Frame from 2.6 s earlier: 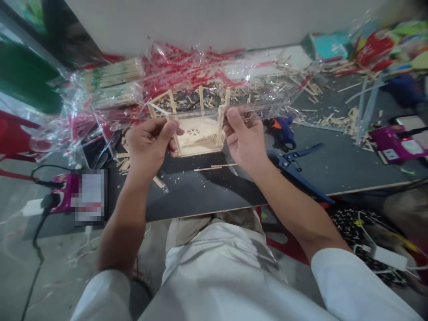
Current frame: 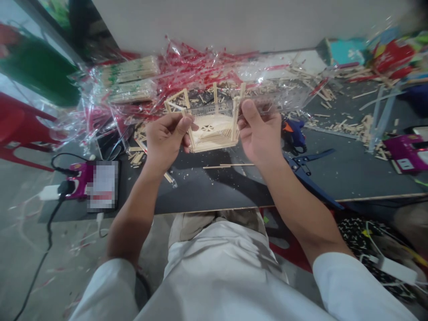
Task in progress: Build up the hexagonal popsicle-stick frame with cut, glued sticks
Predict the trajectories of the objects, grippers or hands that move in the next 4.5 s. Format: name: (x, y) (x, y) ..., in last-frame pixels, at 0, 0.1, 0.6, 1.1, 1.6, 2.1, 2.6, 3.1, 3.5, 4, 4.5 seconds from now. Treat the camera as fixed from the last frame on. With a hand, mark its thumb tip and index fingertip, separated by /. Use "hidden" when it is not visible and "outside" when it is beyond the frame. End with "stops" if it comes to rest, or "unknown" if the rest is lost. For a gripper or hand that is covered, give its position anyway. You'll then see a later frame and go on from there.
clear plastic ruler: (239, 107) (239, 107) (243, 112) (246, 113) (243, 115) (303, 119) (240, 173) (233, 180) (233, 176) (226, 163) (222, 162)
thin wooden stick: (237, 165) (237, 165) (237, 165) (237, 165) (237, 165) (237, 165) (237, 165) (235, 161) (249, 143) (220, 153) (220, 154)
left hand: (193, 116)/(193, 124) (193, 116)/(193, 124) (198, 119)/(195, 125) (197, 117)/(196, 124) (200, 121)/(201, 125) (200, 139)/(198, 131) (207, 182)/(207, 177) (202, 184)/(201, 181) (209, 170)/(203, 165) (215, 151)/(214, 154) (217, 150)/(214, 159)
right hand: (243, 102)/(249, 109) (244, 103)/(249, 108) (244, 104)/(247, 114) (252, 105)/(248, 114) (252, 112)/(247, 114) (284, 118)/(286, 124) (239, 172)/(244, 177) (247, 161)/(243, 163) (254, 152)/(255, 152) (232, 157)/(229, 158) (234, 159)/(228, 159)

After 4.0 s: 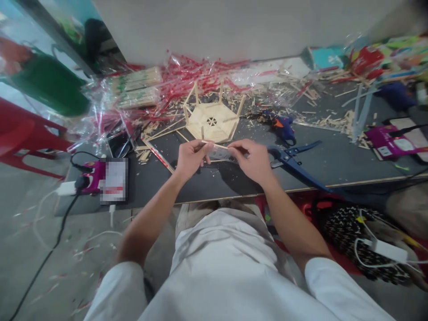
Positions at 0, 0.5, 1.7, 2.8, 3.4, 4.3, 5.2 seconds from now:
clear plastic ruler: (225, 154) (215, 153) (227, 154) (231, 154) (230, 155) (219, 157) (227, 159)
left hand: (215, 143)/(213, 148) (216, 141)/(214, 151) (215, 141)/(212, 148) (215, 140)/(211, 146) (214, 141)/(210, 147) (217, 153)/(221, 148) (215, 149)/(219, 147)

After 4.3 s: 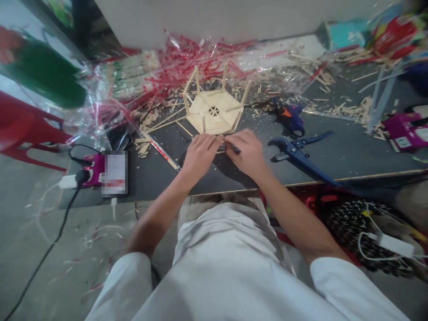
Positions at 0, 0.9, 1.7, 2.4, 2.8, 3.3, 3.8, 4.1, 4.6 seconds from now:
blue cutting pliers: (298, 152) (298, 152) (298, 152) (298, 152) (298, 152) (299, 155) (307, 150) (310, 148) (244, 151)
left hand: (218, 145)/(223, 139) (216, 141)/(220, 139) (214, 147)/(215, 147) (215, 148)/(217, 146) (211, 147)/(215, 146) (214, 144)/(215, 145) (215, 143)/(216, 143) stops
right hand: (227, 143)/(221, 143) (227, 141)/(220, 142) (227, 147)/(219, 148) (227, 148)/(220, 149) (234, 150)/(231, 143) (295, 172)/(303, 140) (303, 162)/(319, 143) (312, 162)/(311, 164) (247, 163)/(244, 168)

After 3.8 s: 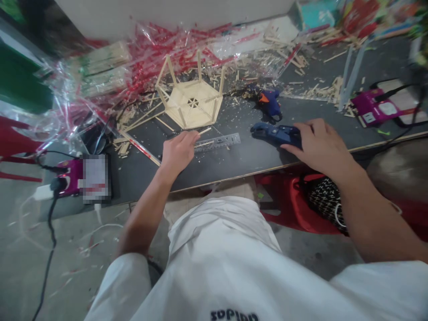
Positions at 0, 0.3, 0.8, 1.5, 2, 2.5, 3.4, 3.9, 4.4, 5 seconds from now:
blue cutting pliers: (284, 136) (285, 133) (222, 143) (212, 139) (250, 140) (258, 135) (260, 129) stops
left hand: (195, 137)/(198, 137) (199, 137)/(199, 135) (195, 136)/(197, 135) (194, 135)/(195, 135) (195, 136)/(195, 136) (195, 137)/(197, 133) (197, 138)/(195, 135) (195, 137)/(195, 134) (186, 133)/(187, 130) (195, 139)/(198, 137)
right hand: (282, 147)/(295, 127) (287, 146)/(288, 148) (226, 153)/(225, 159) (216, 151)/(213, 149) (246, 151)/(256, 129) (255, 146)/(268, 125) (221, 133)/(220, 133) (220, 130)/(217, 129) (221, 125)/(218, 124) (211, 135)/(211, 133)

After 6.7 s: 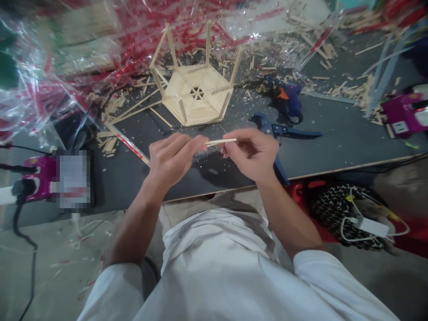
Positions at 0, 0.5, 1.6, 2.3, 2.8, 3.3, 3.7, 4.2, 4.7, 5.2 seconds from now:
thin wooden stick: (213, 143) (214, 144) (216, 140) (212, 136) (215, 133) (216, 133) (216, 133) (213, 133) stops
left hand: (202, 144)/(204, 143) (202, 146)/(208, 142) (194, 146)/(183, 136) (187, 138)/(184, 135) (188, 137)/(187, 135) (183, 136)/(187, 138) (189, 136)/(183, 133) (185, 138)/(178, 133) (193, 142)/(182, 135) (193, 141)/(184, 136)
right hand: (227, 145)/(224, 141) (227, 146)/(219, 142) (234, 143)/(229, 138) (238, 140)/(240, 136) (243, 137)/(245, 131) (247, 137)/(247, 133) (248, 137)/(249, 133) (248, 134)/(248, 129) (247, 133)/(246, 130) (248, 132)/(245, 132)

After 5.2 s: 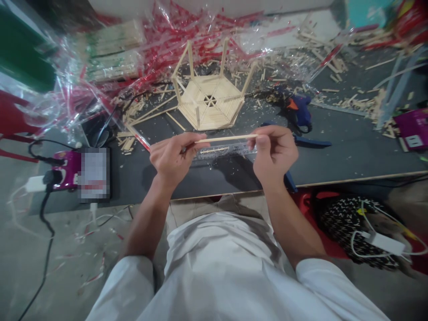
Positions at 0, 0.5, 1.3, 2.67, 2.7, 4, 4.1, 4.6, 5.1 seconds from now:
clear plastic ruler: (223, 152) (223, 152) (223, 152) (223, 152) (223, 152) (223, 152) (213, 153) (215, 157) (218, 148)
thin wooden stick: (227, 138) (226, 138) (227, 138) (226, 138) (226, 135) (222, 130) (220, 133) (220, 141) (224, 123)
left hand: (208, 143)/(201, 138) (203, 139)/(197, 136) (208, 141)/(203, 134) (212, 142)/(214, 138) (212, 141)/(214, 138) (198, 161)/(196, 145) (198, 164)/(197, 150) (198, 166)/(197, 158) (201, 162)/(204, 133)
right hand: (260, 137)/(256, 137) (259, 137)/(255, 139) (258, 140)/(253, 139) (241, 136)/(237, 136) (241, 133)/(236, 134) (241, 131)/(238, 131) (239, 133)/(235, 133) (238, 140)/(234, 143) (233, 125)/(235, 138)

